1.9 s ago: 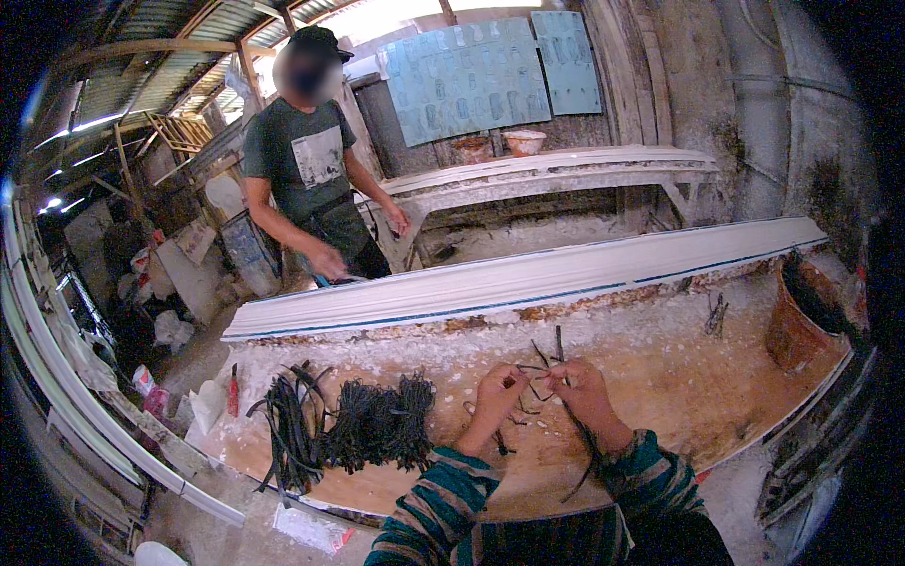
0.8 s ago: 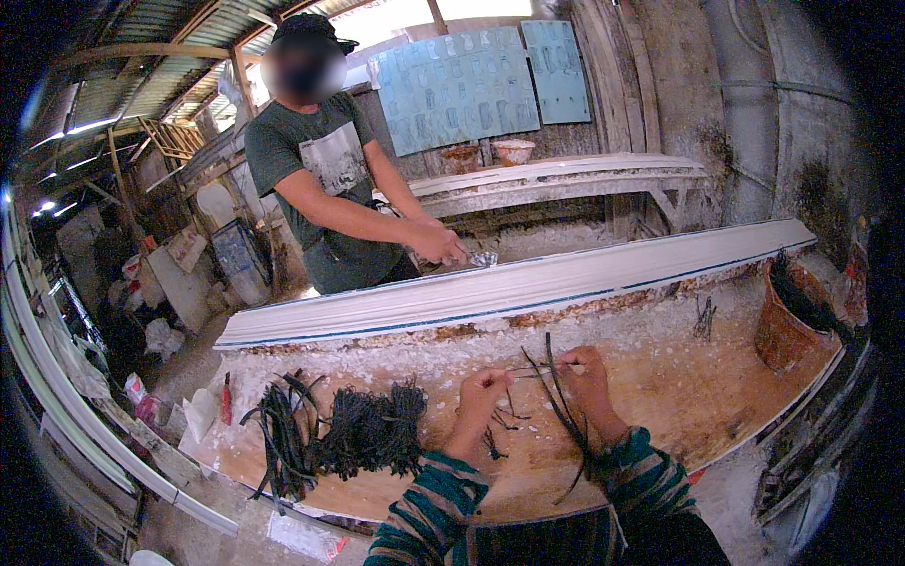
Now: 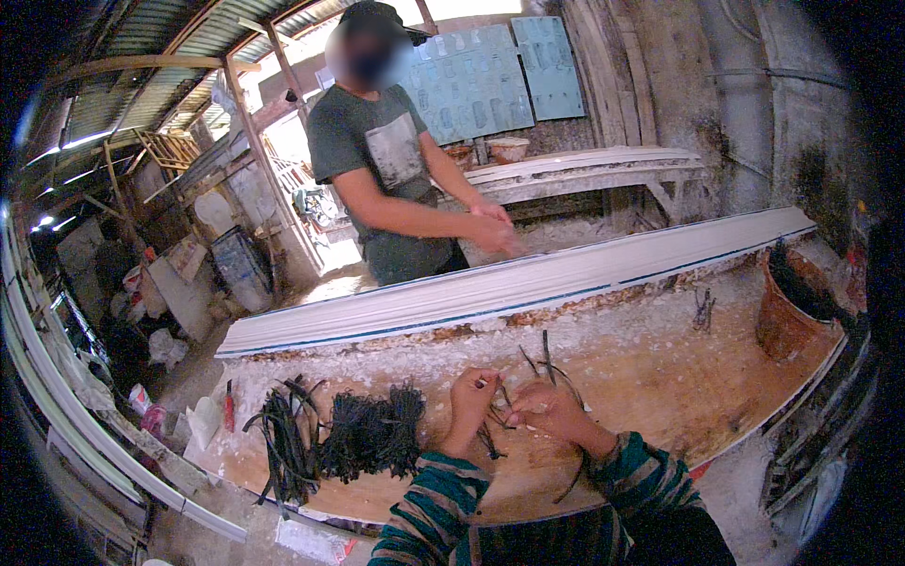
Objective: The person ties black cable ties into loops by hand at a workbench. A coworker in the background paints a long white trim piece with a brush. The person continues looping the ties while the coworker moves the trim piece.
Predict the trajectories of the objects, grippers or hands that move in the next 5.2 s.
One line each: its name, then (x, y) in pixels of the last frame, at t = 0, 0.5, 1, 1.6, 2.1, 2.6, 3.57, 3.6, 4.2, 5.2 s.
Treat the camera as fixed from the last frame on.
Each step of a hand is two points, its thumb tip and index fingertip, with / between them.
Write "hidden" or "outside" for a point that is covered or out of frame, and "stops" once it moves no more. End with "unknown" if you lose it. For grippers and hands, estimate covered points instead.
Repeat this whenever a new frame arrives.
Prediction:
thin black tie loop: (502, 400) (545, 387) (557, 390) (494, 395) (492, 398) (498, 400) (509, 385) (511, 381) (536, 368) (478, 395)
flat black tie strip: (552, 379) (552, 379) (552, 379) (552, 379) (552, 379) (552, 379) (552, 379) (552, 379) (552, 379) (564, 395)
left hand: (495, 376)/(495, 375) (546, 408)/(543, 407) (560, 425)/(562, 426) (485, 368)/(481, 367) (484, 374)/(484, 374) (484, 375)/(483, 375) (491, 378)/(490, 379) (492, 378)/(492, 378) (507, 386)/(507, 391) (457, 371)/(459, 382)
right hand: (513, 420)/(511, 411) (554, 374)/(555, 371) (556, 363)/(551, 356) (511, 422)/(506, 413) (509, 426)/(498, 418) (510, 418)/(503, 419) (540, 383)/(535, 394) (545, 375)/(539, 387) (567, 348)/(561, 357) (546, 388)/(553, 375)

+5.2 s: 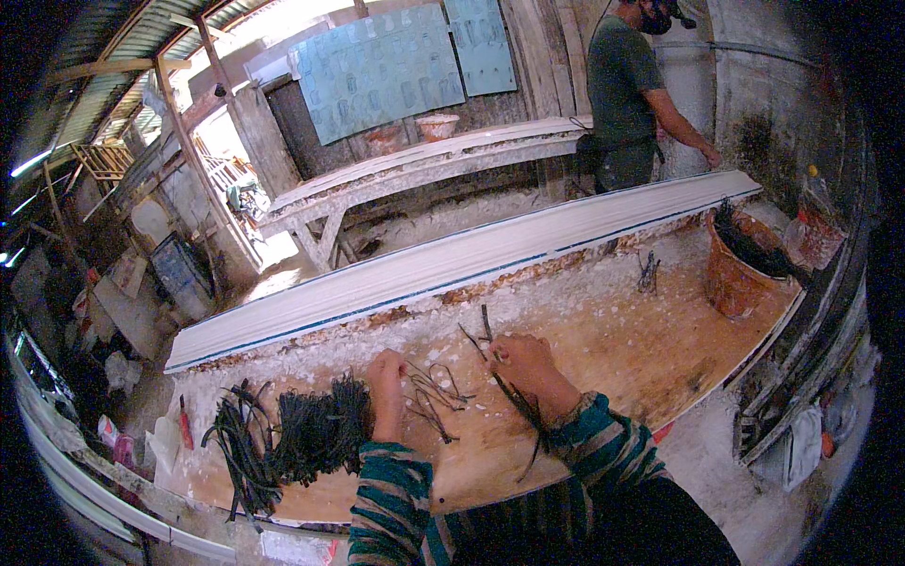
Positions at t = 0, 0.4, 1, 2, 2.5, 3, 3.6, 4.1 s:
flat black tie strip: (502, 375) (496, 368) (494, 379) (455, 338) (433, 339) (444, 333) (433, 326) (415, 340)
left hand: (396, 356)/(401, 368) (421, 359)/(411, 343) (455, 371)/(457, 355) (407, 354)/(406, 347) (381, 353)/(381, 345) (380, 354)/(382, 346) (362, 350)/(360, 342) (339, 352)/(336, 342)
right hand: (490, 365)/(496, 351) (493, 373)/(491, 352) (476, 378)/(471, 356) (496, 342)/(494, 334) (508, 324)/(500, 327) (523, 314)/(515, 306) (513, 327)/(512, 317) (506, 330)/(507, 326)

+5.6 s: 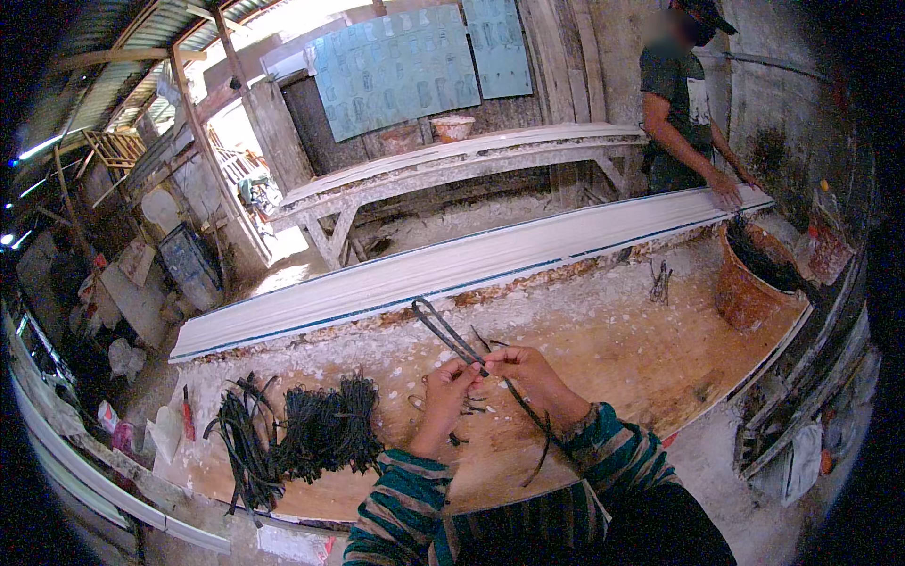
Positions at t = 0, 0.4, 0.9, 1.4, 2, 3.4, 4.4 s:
flat black tie strip: (444, 330) (439, 338) (436, 338) (441, 337) (438, 334) (427, 339) (472, 334)
left hand: (475, 365)/(478, 369) (475, 364)/(482, 360) (473, 368)/(478, 360) (469, 364)/(475, 364) (461, 361)/(467, 363) (446, 357)/(456, 353) (463, 371)/(458, 367)
right hand: (489, 369)/(484, 364) (489, 368)/(486, 366) (483, 371)/(484, 368) (478, 376)/(478, 371) (478, 385)/(471, 375) (476, 377)/(473, 375) (488, 389)/(481, 377)

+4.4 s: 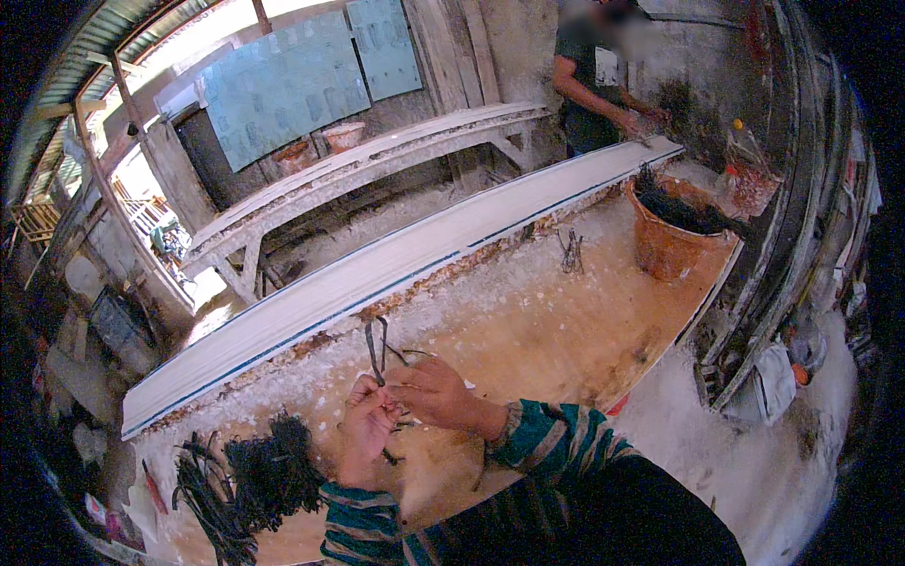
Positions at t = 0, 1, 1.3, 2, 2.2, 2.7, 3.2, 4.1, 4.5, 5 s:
flat black tie strip: (378, 351) (412, 345) (413, 345) (392, 383) (392, 384) (433, 398) (408, 357) (394, 382) (393, 386) (392, 378)
left hand: (379, 390)/(373, 387) (386, 387)/(379, 377) (386, 387)/(380, 378) (387, 391)/(385, 393) (388, 391)/(387, 392) (392, 389)/(380, 379) (383, 382)/(365, 367) (389, 383)/(370, 368) (386, 382)/(383, 379) (389, 388)/(383, 379)
right hand: (407, 403)/(395, 393) (399, 389)/(394, 380) (401, 388)/(394, 381) (396, 381)/(394, 382) (398, 379)/(398, 379) (400, 377)/(399, 378) (397, 385)/(393, 374) (397, 386)/(399, 387) (398, 383)/(389, 388) (399, 378)/(393, 379)

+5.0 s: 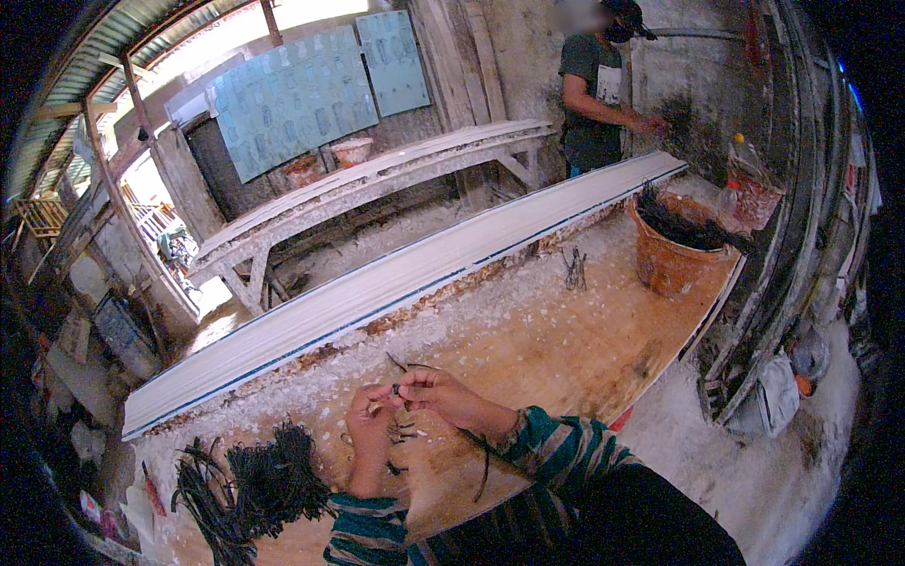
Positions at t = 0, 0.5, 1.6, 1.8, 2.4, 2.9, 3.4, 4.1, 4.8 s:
flat black tie strip: (397, 391) (395, 392) (412, 410) (412, 413) (446, 423) (441, 414) (438, 413) (429, 430) (452, 431)
left hand: (394, 400)/(388, 391) (394, 397)/(388, 390) (393, 398)/(392, 391) (392, 400)/(393, 395) (383, 426)/(389, 428) (375, 403)/(388, 395) (394, 400)/(395, 398) (387, 399)/(393, 402) (396, 428)/(395, 448)
right hand: (404, 390)/(398, 391) (401, 394)/(398, 394) (401, 401)/(395, 396) (400, 401)/(396, 395) (411, 416)/(422, 408) (407, 396)/(410, 395) (404, 394)/(404, 393) (394, 409)/(402, 420) (407, 429)/(415, 441)

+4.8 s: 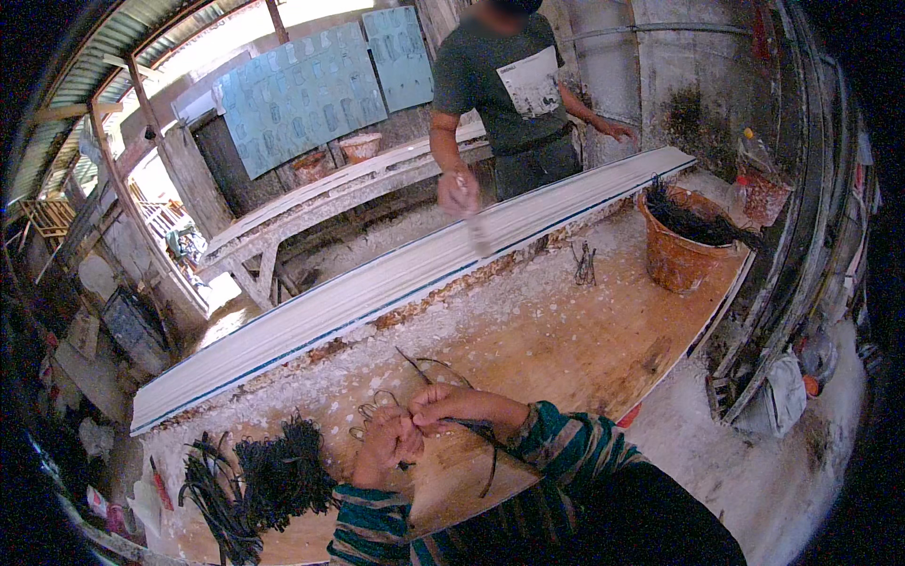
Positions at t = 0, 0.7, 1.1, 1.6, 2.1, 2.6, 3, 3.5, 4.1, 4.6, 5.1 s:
flat black tie strip: (460, 422) (461, 408) (436, 390) (435, 385) (424, 371) (419, 375) (397, 381) (424, 363) (404, 375) (398, 399) (412, 369)
left hand: (404, 419)/(403, 439) (400, 405)/(411, 411) (433, 401)/(426, 379) (439, 403)/(422, 373) (407, 388)/(399, 368) (394, 385)/(392, 375) (383, 382)/(377, 375) (427, 397)/(413, 378) (382, 382)/(378, 381) (380, 383)/(371, 375) (405, 386)/(383, 363)
right hand: (415, 419)/(423, 432) (418, 384)/(426, 400) (423, 357)/(429, 363) (425, 360)/(433, 363) (429, 357)/(435, 363) (435, 363)/(422, 353) (420, 383)/(412, 387) (434, 362)/(438, 346) (431, 367)/(434, 363) (421, 410)/(416, 408) (429, 370)/(432, 368)

